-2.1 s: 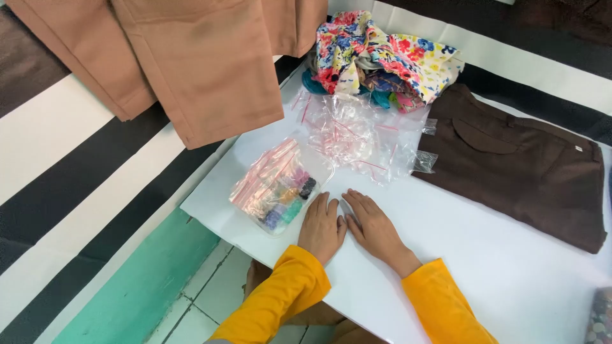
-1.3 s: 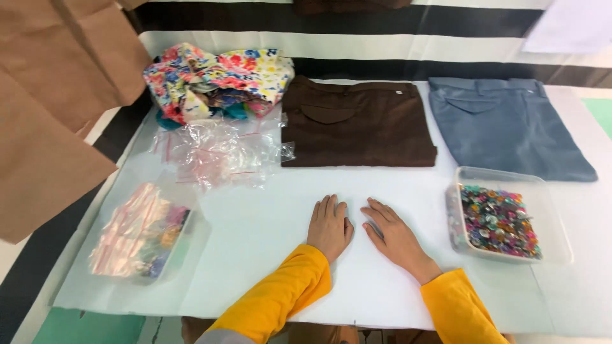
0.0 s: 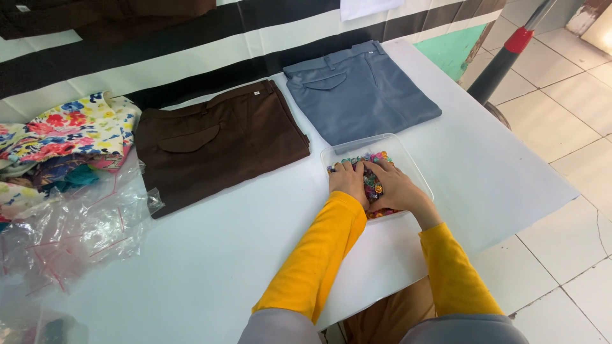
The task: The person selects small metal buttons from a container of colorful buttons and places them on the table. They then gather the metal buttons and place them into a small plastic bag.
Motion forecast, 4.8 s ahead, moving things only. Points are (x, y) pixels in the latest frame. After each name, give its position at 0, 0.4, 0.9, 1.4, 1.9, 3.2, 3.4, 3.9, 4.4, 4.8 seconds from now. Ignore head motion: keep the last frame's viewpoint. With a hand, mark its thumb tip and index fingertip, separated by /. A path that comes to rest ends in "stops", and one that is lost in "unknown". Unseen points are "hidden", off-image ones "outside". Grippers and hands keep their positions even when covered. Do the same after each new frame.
small dark metal button: hidden hidden hidden hidden hidden hidden (361, 163) (316, 175) (272, 206) (265, 205)
small dark metal button: hidden hidden hidden hidden hidden hidden (377, 163) (376, 161) (267, 218) (278, 193)
left hand: (364, 204)/(358, 166) (362, 189)/(358, 169) (360, 156)/(359, 156) (365, 161)/(366, 162) (364, 165)/(365, 161) (365, 173)/(365, 149) (366, 168)/(363, 148) (319, 177)/(315, 174) (272, 210)/(269, 208) (266, 210)/(262, 209)
right hand: (366, 214)/(360, 162) (378, 188)/(371, 165) (377, 176)/(371, 165) (379, 178)/(373, 167) (373, 179)/(372, 163) (384, 166)/(379, 163) (380, 169)/(379, 164) (375, 168)/(377, 153) (270, 224)/(264, 219) (279, 198)/(278, 194)

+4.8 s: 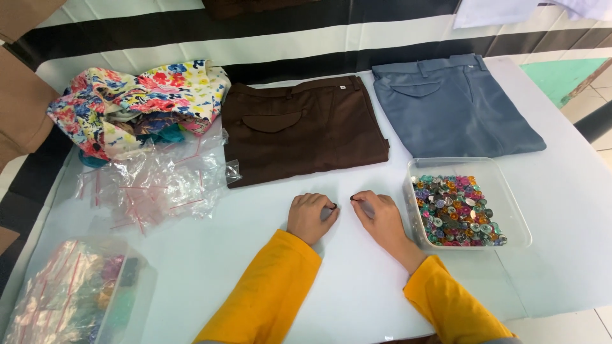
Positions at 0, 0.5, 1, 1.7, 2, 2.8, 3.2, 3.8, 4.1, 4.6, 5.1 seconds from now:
left hand: (335, 211)/(330, 209) (337, 212)/(332, 206) (334, 210)/(331, 204) (332, 210)/(330, 202) (332, 211)/(330, 203) (365, 221)/(368, 204) (440, 236)/(446, 217) (437, 221)/(442, 203) (446, 215)/(444, 204) (454, 194)/(452, 194) (455, 192)/(462, 183)
right hand: (354, 203)/(354, 199) (349, 208)/(351, 206) (353, 210)/(350, 208) (351, 208)/(350, 208) (350, 206)/(348, 205) (374, 243)/(371, 236) (454, 239)/(451, 224) (450, 220)/(449, 210) (462, 206)/(457, 196) (474, 204)/(466, 190) (478, 198)/(466, 188)

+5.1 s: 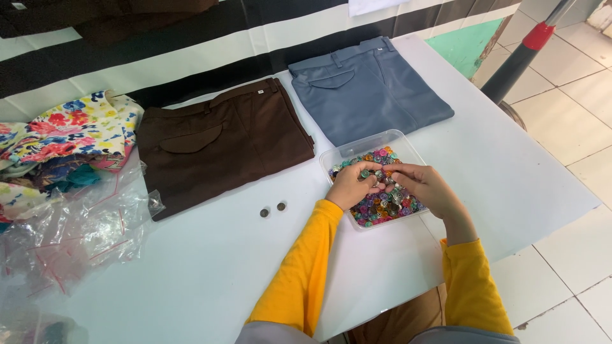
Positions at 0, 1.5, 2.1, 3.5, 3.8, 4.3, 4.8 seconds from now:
small dark metal button: hidden hidden hidden hidden (385, 165) (297, 211) (254, 208)
left hand: (375, 176)/(382, 166) (382, 178)/(391, 172) (375, 175)/(382, 164) (374, 193)/(374, 192) (378, 171)/(381, 162) (274, 206)/(278, 202) (233, 220)/(231, 218)
right hand: (395, 177)/(384, 170) (395, 172)/(389, 172) (395, 170)/(392, 163) (386, 186)/(384, 181) (389, 168)/(389, 163) (297, 214)/(291, 211) (253, 208)/(248, 208)

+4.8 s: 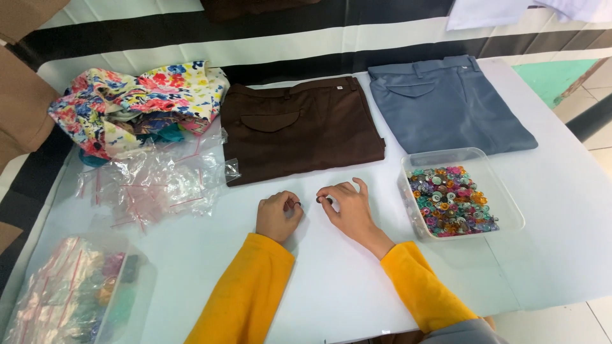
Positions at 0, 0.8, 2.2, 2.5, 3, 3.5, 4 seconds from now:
small dark metal button: (298, 204) (286, 201) (289, 204) hidden hidden hidden hidden
left hand: (298, 207)/(296, 204) (290, 200)/(292, 199) (295, 209)/(291, 200) (308, 210)/(303, 197) stops
right hand: (323, 199)/(320, 198) (311, 200)/(310, 198) (307, 206)/(308, 204) (321, 208)/(319, 194) (329, 204)/(327, 203) (326, 196)/(322, 196) (329, 196)/(326, 193)

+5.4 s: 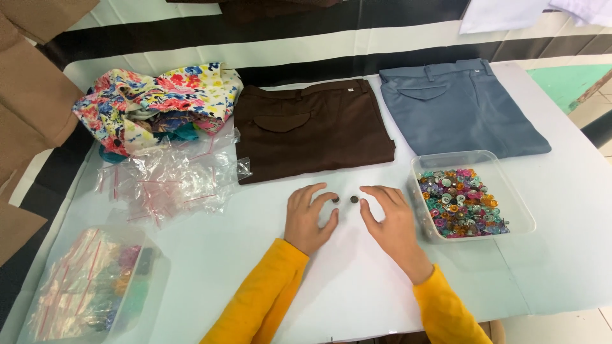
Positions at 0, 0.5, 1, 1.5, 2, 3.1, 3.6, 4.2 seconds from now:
left hand: (335, 210)/(335, 196) (452, 227)/(443, 226) (450, 219)/(446, 199) (461, 190)/(462, 183) (465, 181)/(462, 168) (458, 180)/(467, 173) (451, 186)/(471, 172) (456, 190)/(472, 175)
right hand: (364, 200)/(360, 189) (456, 225)/(459, 215) (446, 226)/(455, 202) (476, 199)/(465, 177) (493, 195)/(471, 179) (492, 193)/(479, 182) (489, 191)/(474, 180) (483, 191)/(480, 177)

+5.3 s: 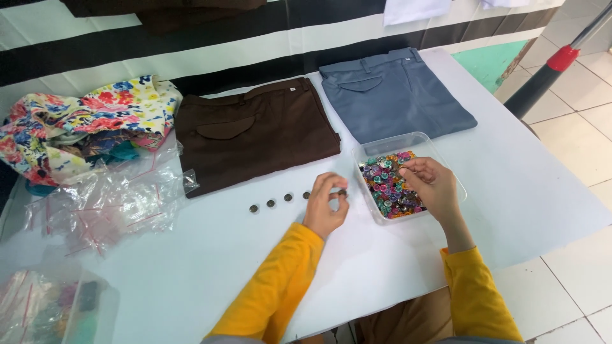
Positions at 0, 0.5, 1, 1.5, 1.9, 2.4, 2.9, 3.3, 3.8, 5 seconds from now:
small dark metal button: (342, 192) (295, 221) (298, 221) (294, 215) stops
small dark metal button: (402, 169) (310, 215) (314, 210) (316, 210) (312, 210) stops
left hand: (342, 198)/(346, 184) (293, 228)/(292, 218) (299, 228)/(299, 224) (294, 222)/(292, 219) (293, 221)/(291, 217) (293, 222)/(291, 217) (293, 220)/(293, 216) (293, 220)/(292, 216) (293, 220)/(285, 211) (393, 205)/(388, 188)
right hand: (401, 172)/(404, 165) (311, 217)/(306, 212) (315, 217)/(313, 211) (317, 215)/(317, 215) (312, 216)/(311, 217) (311, 217)/(309, 215) (311, 216)/(310, 214) (311, 216)/(310, 213) (313, 220)/(312, 211) (393, 222)/(390, 194)

